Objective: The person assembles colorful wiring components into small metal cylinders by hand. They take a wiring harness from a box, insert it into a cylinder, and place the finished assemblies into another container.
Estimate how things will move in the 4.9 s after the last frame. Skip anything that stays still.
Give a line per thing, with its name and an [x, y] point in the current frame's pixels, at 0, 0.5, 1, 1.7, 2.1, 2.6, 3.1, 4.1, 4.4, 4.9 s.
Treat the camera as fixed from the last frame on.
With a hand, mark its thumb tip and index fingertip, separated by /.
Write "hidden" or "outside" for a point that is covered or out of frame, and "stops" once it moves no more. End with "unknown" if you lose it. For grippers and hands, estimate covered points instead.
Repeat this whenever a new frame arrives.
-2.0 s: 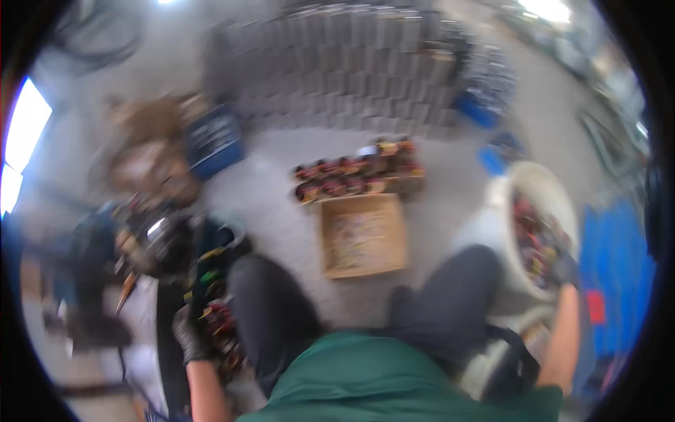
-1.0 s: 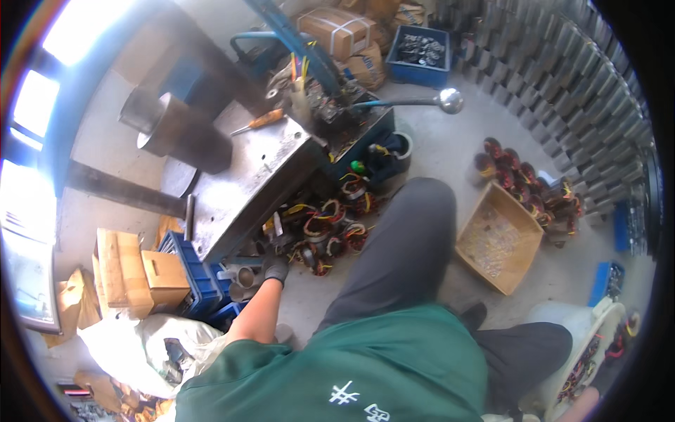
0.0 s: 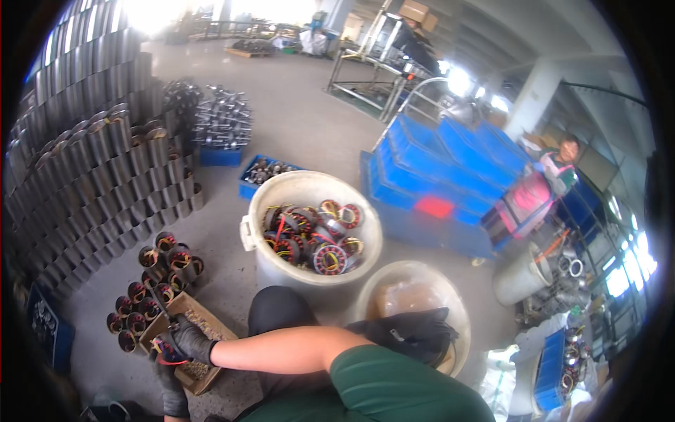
wired motor stator: [171, 345] [185, 329] [187, 336] [181, 334] [186, 333] [191, 319] [197, 309] [174, 340] [176, 338] [180, 340]
metal scissors: [160, 306] [180, 297] [175, 306] [163, 313] [161, 321] [176, 296] [180, 291] [152, 319] [161, 310] [173, 312]
left hand: [167, 355]/[164, 345] [139, 341]/[143, 331] [196, 345]/[176, 326] [183, 347]/[184, 342] [187, 350]/[189, 352] [186, 356]/[186, 345] [197, 360]/[197, 354] [163, 344]/[171, 343] [170, 344]/[169, 343] [174, 338]/[179, 339]
right hand: [162, 333]/[165, 325] [178, 318]/[186, 312] [178, 330]/[181, 321] [180, 335]/[179, 325] [185, 335]/[181, 326] [184, 314]/[186, 305] [192, 303]/[189, 290] [170, 340]/[171, 330] [169, 336]/[171, 331] [177, 327]/[177, 322]

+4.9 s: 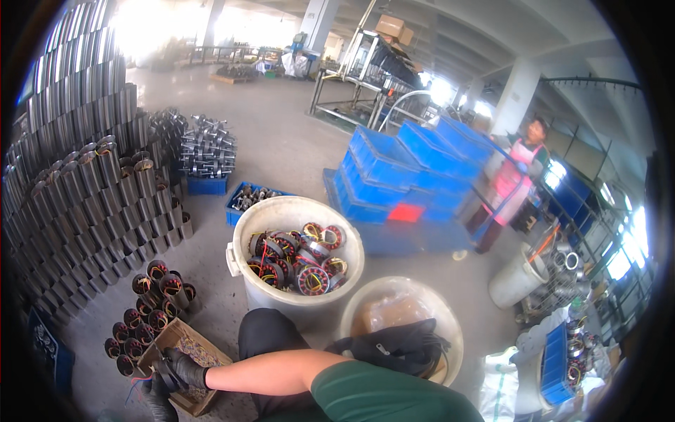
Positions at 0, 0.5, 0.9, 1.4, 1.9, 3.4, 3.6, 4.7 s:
wired motor stator: [166, 372] [176, 365] [159, 354] [159, 367] [165, 396] [186, 387] stops
metal scissors: [155, 345] [165, 336] [146, 332] [142, 347] [150, 361] [158, 347] [158, 346] [154, 365]
left hand: [160, 371]/[164, 371] [170, 375]/[173, 377] [146, 371]/[153, 372] [160, 373]/[159, 372] [157, 380]/[157, 378] [171, 378]/[173, 378] stops
right hand: [160, 360]/[160, 355] [164, 360]/[169, 353] [153, 349]/[156, 338] [157, 372]/[155, 353] [158, 370]/[161, 360] [164, 359]/[161, 351] [165, 361]/[165, 354] [166, 367]/[163, 361]

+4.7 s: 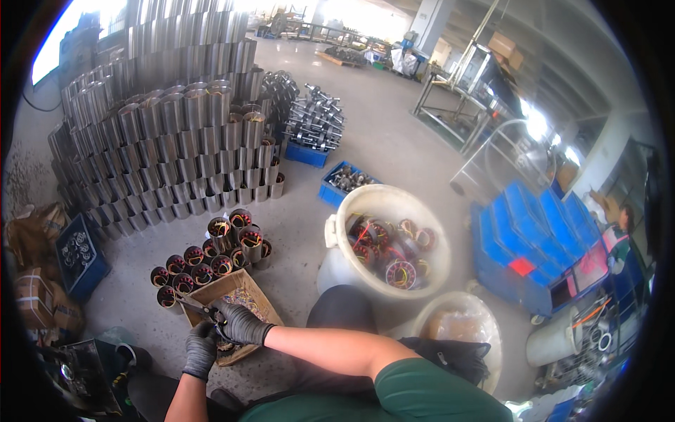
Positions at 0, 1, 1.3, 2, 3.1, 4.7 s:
wired motor stator: [221, 339] [206, 334] [216, 333] [214, 335] [216, 335] [247, 331]
metal scissors: [202, 310] [224, 319] [225, 311] [233, 317] [227, 323] [252, 297]
left hand: [218, 328]/[220, 325] [202, 312]/[206, 314] [209, 310]/[214, 313] [212, 315]/[213, 316] [216, 316]/[218, 317] [242, 320]/[242, 314]
right hand: [214, 316]/[213, 309] [224, 326]/[223, 319] [234, 324]/[233, 320] [238, 329]/[237, 326] [231, 331]/[236, 334] [244, 299]/[235, 303]

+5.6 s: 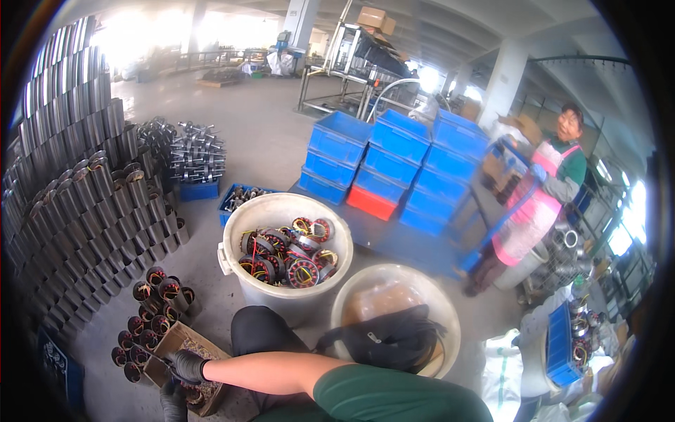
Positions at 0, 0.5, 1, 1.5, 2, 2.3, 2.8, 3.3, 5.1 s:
wired motor stator: [193, 395] [187, 392] [184, 387] [183, 388] [195, 392] [189, 390] [155, 399] outside hidden
metal scissors: [168, 365] [166, 366] [184, 287] [167, 359] [160, 369] [157, 357] [147, 357] [157, 350] [163, 325]
left hand: [180, 387]/[180, 381] [179, 387]/[178, 381] [170, 380]/[169, 376] [172, 382]/[173, 380] [183, 382]/[183, 378] [177, 382]/[177, 378] [120, 391]/[118, 385] unknown
right hand: [164, 362]/[165, 369] [157, 357]/[160, 369] [155, 301]/[153, 293] [162, 349]/[160, 350] [167, 371]/[158, 368] [166, 364]/[164, 366] [139, 343]/[139, 352] [149, 339]/[151, 345] [171, 346]/[172, 346]

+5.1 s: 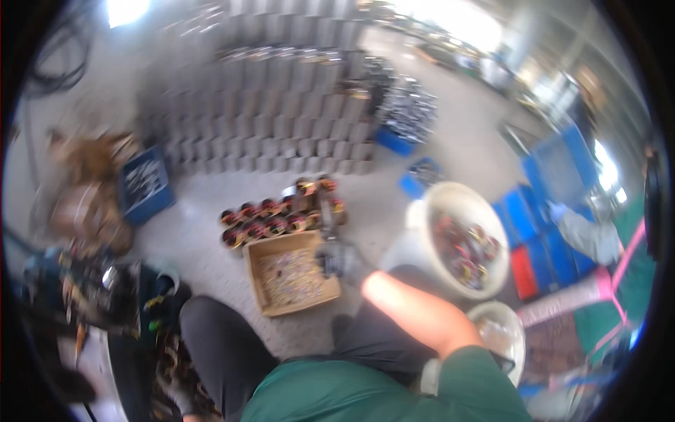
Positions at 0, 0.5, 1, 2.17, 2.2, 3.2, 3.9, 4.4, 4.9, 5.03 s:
wired motor stator: [466, 274] [466, 274] [474, 267] [292, 264] [289, 262] [292, 255] [294, 254] [292, 250] [260, 264] [264, 261]
metal scissors: [327, 227] [441, 216] hidden hidden hidden [294, 238] [308, 234] [313, 236] [373, 193] [358, 197]
left hand: [171, 367]/[162, 360] [181, 250]/[181, 236] [287, 248]/[287, 238] [278, 257]/[279, 252] [273, 257]/[275, 252] [283, 262]/[277, 238] [291, 265]/[285, 235] [279, 257]/[279, 241] [260, 254]/[258, 245] [260, 254]/[259, 243]
right hand: [319, 247]/[319, 248] [441, 238]/[448, 220] [460, 266]/[465, 247] [290, 245]/[291, 239] [284, 246]/[285, 241] [280, 242]/[274, 252] [286, 244]/[291, 242] [305, 233]/[297, 238] [369, 182]/[362, 187] [352, 188]/[347, 193]

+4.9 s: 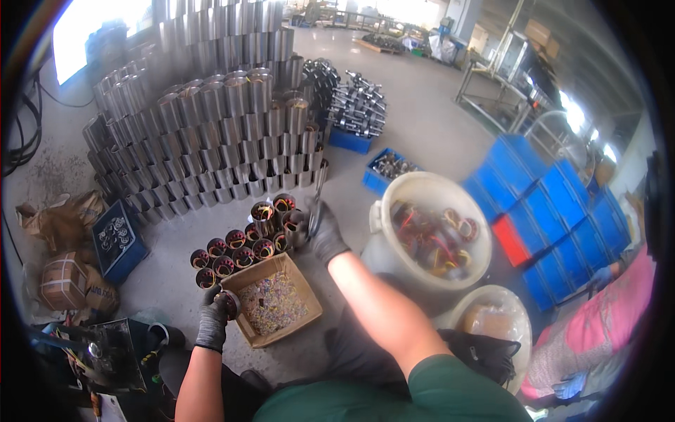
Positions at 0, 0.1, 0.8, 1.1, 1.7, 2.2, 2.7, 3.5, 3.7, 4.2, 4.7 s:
wired motor stator: [226, 306] [226, 303] [254, 297] [248, 288] [290, 240] [246, 292] [257, 284] [255, 279] [276, 261] [267, 292] [235, 305]
metal scissors: [315, 208] [301, 215] [254, 272] [255, 262] [305, 218] hidden hidden [261, 257] [275, 236] [259, 270] [263, 274]
left hand: [224, 295]/[221, 286] [222, 297]/[219, 285] [232, 300]/[237, 278] [238, 296]/[238, 278] [247, 299]/[242, 285] [250, 304]/[237, 281] [248, 304]/[245, 285] [222, 289]/[221, 293] [198, 287]/[199, 286] [237, 286]/[234, 276] [234, 291]/[235, 281]
right hand: [309, 198]/[303, 205] [293, 208]/[290, 214] [240, 297]/[233, 290] [243, 275]/[247, 265] [287, 204]/[282, 212] [246, 285]/[242, 280] [245, 264]/[241, 282] [254, 269]/[249, 261] [277, 242]/[272, 247] [261, 268]/[256, 272] [262, 288]/[264, 285]

